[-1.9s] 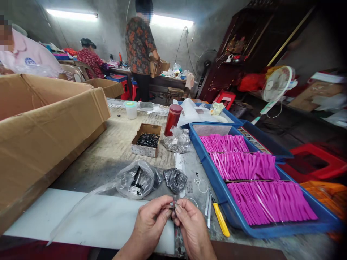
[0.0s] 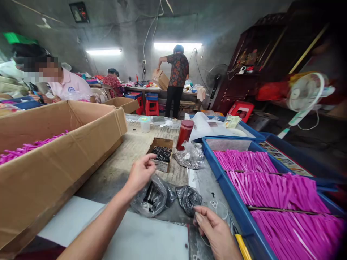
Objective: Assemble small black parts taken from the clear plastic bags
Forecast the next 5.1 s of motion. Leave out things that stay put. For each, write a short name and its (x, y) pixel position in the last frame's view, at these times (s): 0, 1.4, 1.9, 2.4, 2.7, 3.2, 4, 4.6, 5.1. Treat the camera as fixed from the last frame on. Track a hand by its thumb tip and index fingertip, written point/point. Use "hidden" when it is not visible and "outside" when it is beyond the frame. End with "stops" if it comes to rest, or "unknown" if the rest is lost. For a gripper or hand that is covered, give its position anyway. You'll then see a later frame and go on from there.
small black part: hidden hidden hidden hidden hidden hidden hidden (168, 209) (178, 218)
tiny dark pin: hidden hidden hidden hidden hidden hidden hidden (188, 212) (183, 221)
left hand: (155, 167)/(157, 158) (153, 197)/(154, 204) (150, 198)/(153, 205) (150, 200)/(155, 204) (152, 198)/(159, 201) (154, 197)/(161, 200) (156, 198)/(162, 197) (171, 211)/(171, 204) (180, 220)/(180, 210)
right hand: (195, 214)/(192, 210) (196, 201)/(192, 199) (190, 200)/(187, 203) (193, 199)/(189, 204) (193, 198)/(191, 204) (194, 203)/(189, 200) (195, 203)/(186, 198) (190, 215)/(186, 210) (183, 224)/(183, 224)

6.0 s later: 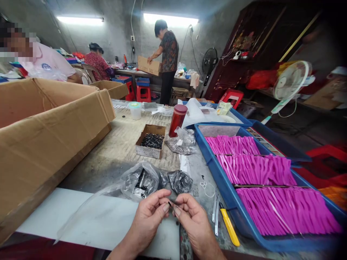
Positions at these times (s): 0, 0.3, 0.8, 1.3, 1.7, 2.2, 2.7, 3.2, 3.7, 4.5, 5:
small black part: (170, 204) (171, 205) (171, 207) (171, 206) (166, 197) hidden hidden hidden hidden hidden hidden
left hand: (170, 205)/(171, 194) (169, 209)/(172, 193) (167, 208)/(172, 191) (168, 208)/(172, 190) (166, 197)/(165, 179) (148, 137)/(145, 129) (141, 181)/(146, 185) (144, 184)/(147, 189) (145, 180)/(146, 187) (145, 182)/(151, 185) (146, 182)/(151, 185)
right hand: (174, 208)/(177, 205) (174, 208)/(177, 207) (173, 209)/(177, 207) (172, 207)/(175, 203) (183, 199)/(183, 194) (185, 198)/(185, 195) (192, 198)/(192, 195) (189, 198)/(189, 196) (186, 185)/(181, 188) (184, 186)/(181, 189) (182, 185)/(179, 188)

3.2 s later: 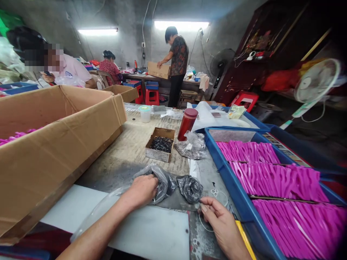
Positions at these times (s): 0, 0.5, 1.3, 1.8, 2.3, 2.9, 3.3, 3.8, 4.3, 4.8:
left hand: (154, 187)/(156, 192) (155, 182)/(156, 190) (155, 185)/(161, 188) (156, 184)/(160, 188) (155, 187)/(160, 186) (156, 188)/(161, 188) (157, 188)/(160, 190) (161, 190)/(164, 191) (178, 206)/(180, 207) (187, 215)/(186, 215)
right hand: (200, 205)/(199, 203) (196, 191)/(191, 193) (194, 192)/(191, 194) (192, 191)/(189, 193) (195, 190)/(192, 196) (195, 191)/(188, 189) (197, 192)/(187, 190) (199, 191)/(191, 190) (196, 198)/(193, 195) (194, 206)/(192, 203)

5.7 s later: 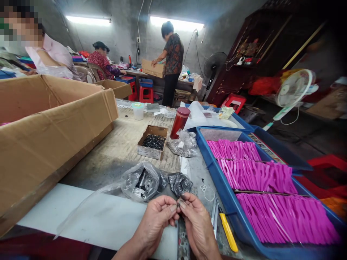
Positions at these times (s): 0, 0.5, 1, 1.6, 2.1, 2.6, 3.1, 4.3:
left hand: (179, 206)/(178, 208) (179, 208)/(177, 208) (180, 209)/(178, 209) (179, 207)/(179, 207) (177, 205)/(177, 206) (178, 206)/(178, 206) (181, 209)/(178, 210) (181, 213)/(179, 215)
right hand: (181, 202)/(183, 196) (180, 209)/(181, 202) (180, 210)/(182, 207) (180, 209)/(184, 206) (180, 208)/(183, 206) (181, 206)/(184, 205) (183, 207)/(186, 205) (184, 208)/(187, 206)

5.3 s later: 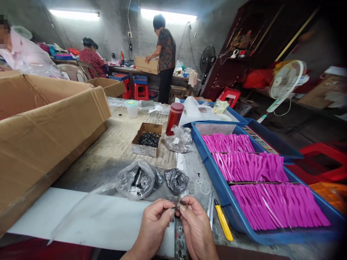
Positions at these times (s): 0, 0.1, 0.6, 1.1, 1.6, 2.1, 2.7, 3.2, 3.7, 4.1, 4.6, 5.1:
left hand: (175, 210)/(177, 215) (176, 211)/(178, 215) (176, 211)/(178, 214) (176, 211)/(178, 216) (176, 212)/(179, 216) (175, 212)/(179, 216) (175, 213)/(177, 219) (174, 212)/(177, 220) (173, 213)/(177, 220) (171, 210)/(173, 215) (144, 138)/(148, 139) (136, 182)/(141, 186)
right hand: (180, 205)/(182, 204) (180, 204)/(183, 203) (180, 204)/(183, 205) (180, 204)/(183, 205) (180, 205)/(183, 204) (180, 208)/(182, 208) (180, 207)/(182, 207) (178, 208)/(179, 206) (177, 211)/(177, 209) (178, 209)/(178, 201) (179, 187)/(174, 187) (178, 186)/(175, 187)

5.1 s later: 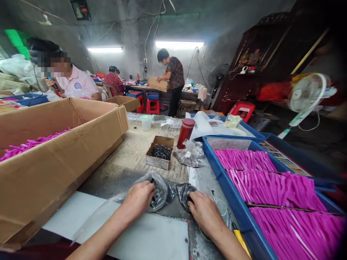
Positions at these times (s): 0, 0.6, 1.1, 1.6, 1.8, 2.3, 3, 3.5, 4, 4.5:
left hand: (151, 192)/(155, 196) (156, 194)/(160, 196) (159, 191)/(162, 192) (158, 191)/(161, 198) (157, 193)/(159, 200) (155, 192)/(160, 195) (155, 192)/(162, 188) (164, 201)/(167, 197) (171, 206)/(176, 208) (176, 212)/(182, 204)
right hand: (192, 201)/(188, 202) (190, 199)/(188, 202) (190, 199)/(188, 200) (191, 197)/(189, 202) (192, 197)/(189, 202) (195, 200)/(191, 204) (197, 203)/(194, 208) (196, 207)/(193, 211) (192, 211)/(190, 217) (187, 216)/(185, 222)

